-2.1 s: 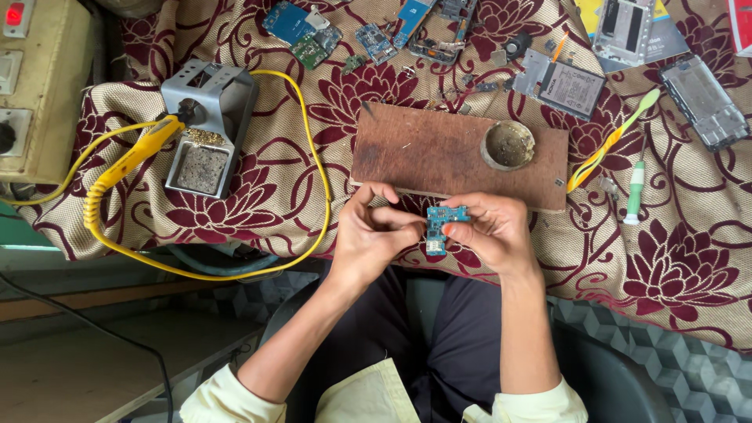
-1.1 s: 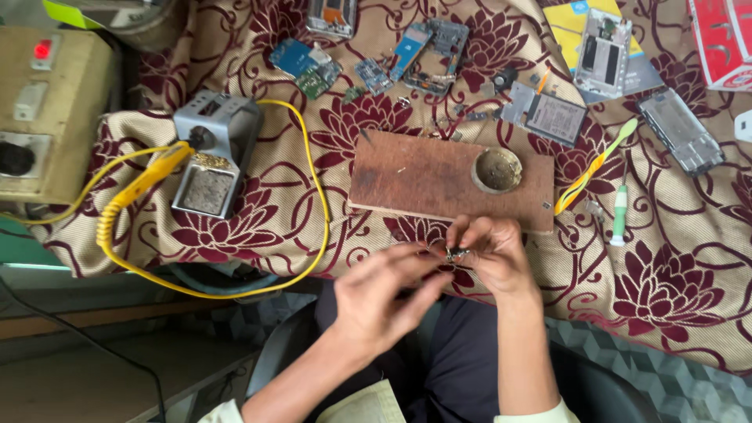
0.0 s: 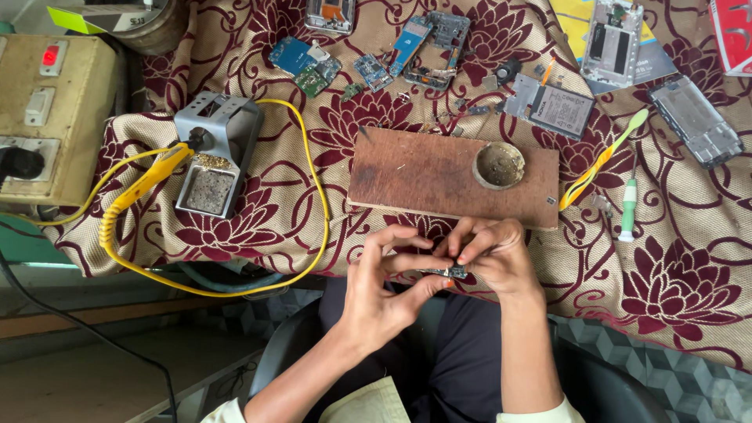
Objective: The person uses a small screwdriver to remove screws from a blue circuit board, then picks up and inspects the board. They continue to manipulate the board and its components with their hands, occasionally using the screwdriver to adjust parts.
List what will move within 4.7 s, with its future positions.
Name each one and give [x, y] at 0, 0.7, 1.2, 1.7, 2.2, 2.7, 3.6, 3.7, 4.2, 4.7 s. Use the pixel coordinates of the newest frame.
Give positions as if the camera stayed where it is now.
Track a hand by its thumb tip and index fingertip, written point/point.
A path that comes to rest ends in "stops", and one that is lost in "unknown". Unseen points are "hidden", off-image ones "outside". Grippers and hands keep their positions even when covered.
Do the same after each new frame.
small blue circuit board: [450, 271] [434, 234] [435, 226] [427, 239] [426, 250] [425, 255] [434, 271] stops
left hand: [447, 279]/[411, 228] [417, 239]/[397, 247] [427, 264]/[426, 234] [401, 239]/[397, 210] [413, 250]/[410, 219] [409, 246]/[405, 219] [422, 256]/[402, 233] [421, 254]/[405, 229] [416, 264]/[403, 222] [419, 259]/[390, 249]
right hand: [464, 273]/[465, 261] [438, 243]/[442, 232] [440, 235]/[438, 224] [448, 236]/[448, 223] [441, 245]/[439, 232] [440, 251]/[438, 237] [446, 263]/[446, 248] stops

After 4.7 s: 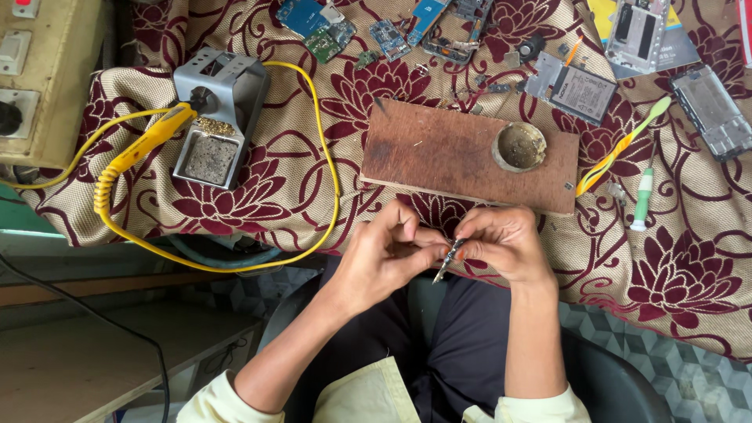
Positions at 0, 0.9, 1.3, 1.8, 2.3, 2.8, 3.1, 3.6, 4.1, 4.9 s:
small blue circuit board: [448, 260] [449, 266] [449, 236] [439, 230] [439, 223] [430, 221] [427, 222] [429, 234] [426, 228] [427, 243]
left hand: [435, 248]/[405, 236] [432, 270]/[403, 258] [426, 271]/[415, 273] [431, 260]/[430, 242] [432, 252]/[427, 241] [423, 258]/[431, 246] [417, 266]/[423, 251] [427, 246]/[428, 220] [421, 235]/[426, 219] [423, 245]/[424, 237]
right hand: [460, 251]/[462, 238] [461, 257]/[461, 253] [464, 240]/[458, 217] [461, 237]/[449, 210] [455, 235]/[448, 212] [446, 241]/[440, 218] [442, 240]/[435, 217] [464, 219]/[451, 218] [438, 235]/[442, 208] [452, 232]/[442, 233]

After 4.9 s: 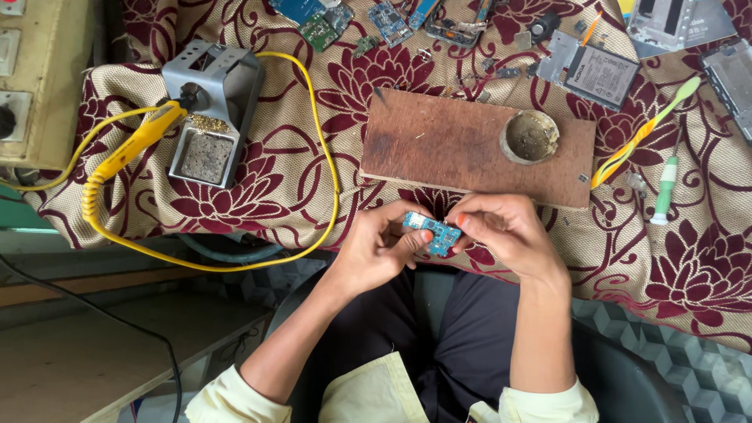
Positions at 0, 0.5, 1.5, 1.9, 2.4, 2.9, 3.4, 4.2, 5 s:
small blue circuit board: [434, 233] [430, 241] [432, 239] [434, 249] [434, 250] [429, 249] [434, 248] [435, 256] [435, 246]
left hand: [429, 236]/[430, 227] [431, 245]/[436, 229] [432, 242]/[433, 226] [430, 247]/[434, 238] [424, 244]/[429, 240] [412, 249]/[419, 241] [396, 272]/[423, 251] [396, 257]/[420, 248] [429, 251]/[438, 244]
right hand: [460, 221]/[450, 222] [456, 237]/[449, 227] [453, 221]/[449, 216] [455, 238]/[454, 238] [447, 242]/[447, 245] [446, 249]/[436, 230] [437, 256]/[447, 255] [452, 251]/[450, 251] [455, 256]/[457, 237]

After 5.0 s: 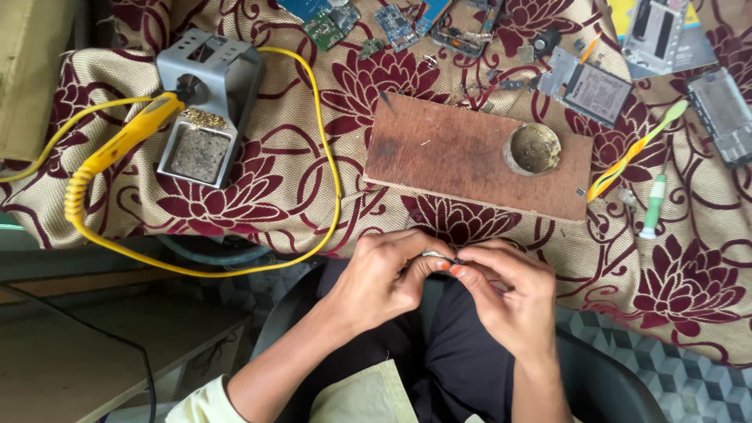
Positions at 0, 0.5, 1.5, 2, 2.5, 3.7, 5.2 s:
small blue circuit board: [442, 257] [436, 257] [428, 232] [423, 235] [432, 206] [430, 193] [432, 193]
small green screwdriver: [656, 200] [656, 200] [689, 191] [683, 180] [517, 252] hidden [453, 203]
left hand: [436, 262]/[447, 256] [439, 262]/[444, 254] [425, 218]/[419, 210] [412, 224]/[412, 214] [416, 197]/[413, 194] [415, 185]/[415, 185] [412, 181]/[415, 185]
right hand: [459, 268]/[463, 249] [460, 276]/[462, 258] [677, 203]/[691, 196] [672, 196]/[681, 180] [518, 261]/[522, 234] [461, 196]/[458, 193] [459, 209]/[467, 205]

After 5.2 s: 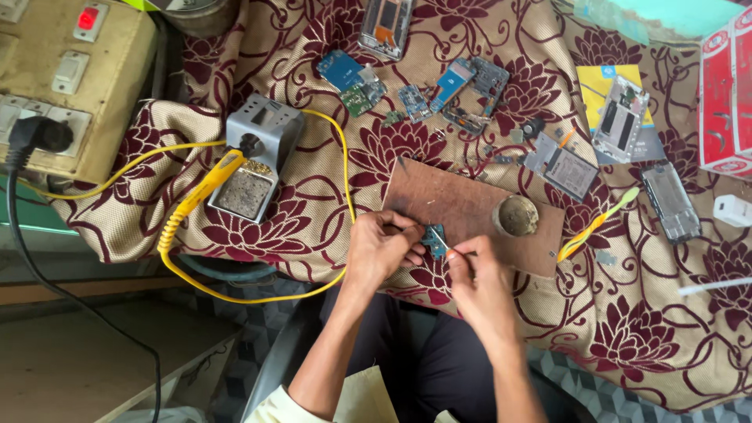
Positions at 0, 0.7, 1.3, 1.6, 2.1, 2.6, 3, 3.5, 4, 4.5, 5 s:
small blue circuit board: [432, 240] [432, 244] [434, 261] [427, 261] [430, 263] [432, 263] [430, 263] [430, 261] [417, 249] [437, 260] [434, 230]
small green screwdriver: [449, 249] [441, 252] [453, 247] [442, 250] [445, 269] [450, 276] [453, 280] [457, 286] [440, 268] [475, 284] [473, 271]
left hand: [417, 229]/[418, 231] [414, 236]/[421, 244] [415, 243]/[418, 270] [409, 241]/[414, 268] [413, 247]/[419, 266] [424, 257]/[416, 276] [423, 252]/[420, 280] [417, 247]/[418, 275] [419, 249]/[425, 245] [422, 273]/[429, 257] [431, 253]/[430, 227]
right hand: [454, 255]/[460, 252] [449, 255]/[450, 253] [460, 247]/[439, 273] [447, 260]/[436, 264] [453, 278]/[443, 261] [438, 261]/[430, 257] [442, 255]/[425, 268] [445, 251]/[431, 273] [443, 277]/[437, 243] [465, 284]/[465, 258] [466, 272]/[467, 252]

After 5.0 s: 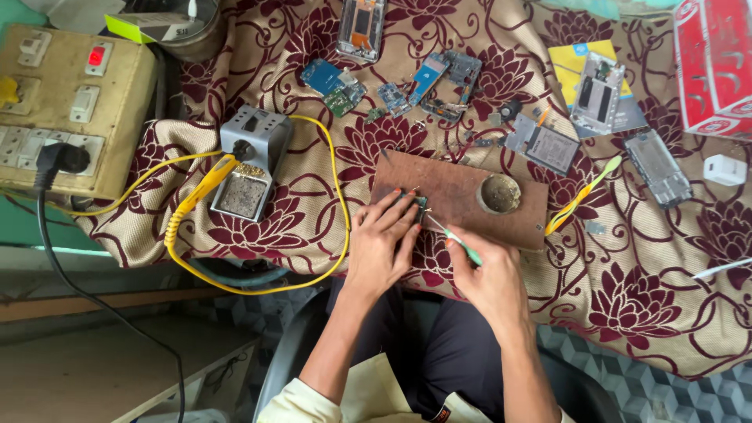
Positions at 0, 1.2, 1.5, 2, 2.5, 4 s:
small green screwdriver: [458, 242] [455, 222] [448, 224] [436, 227] [461, 227] [444, 239]
right hand: [452, 243]/[452, 226] [458, 228]/[454, 217] [452, 198]/[453, 195] [440, 244]/[440, 230] [463, 230]/[458, 219] [439, 242]/[442, 229]

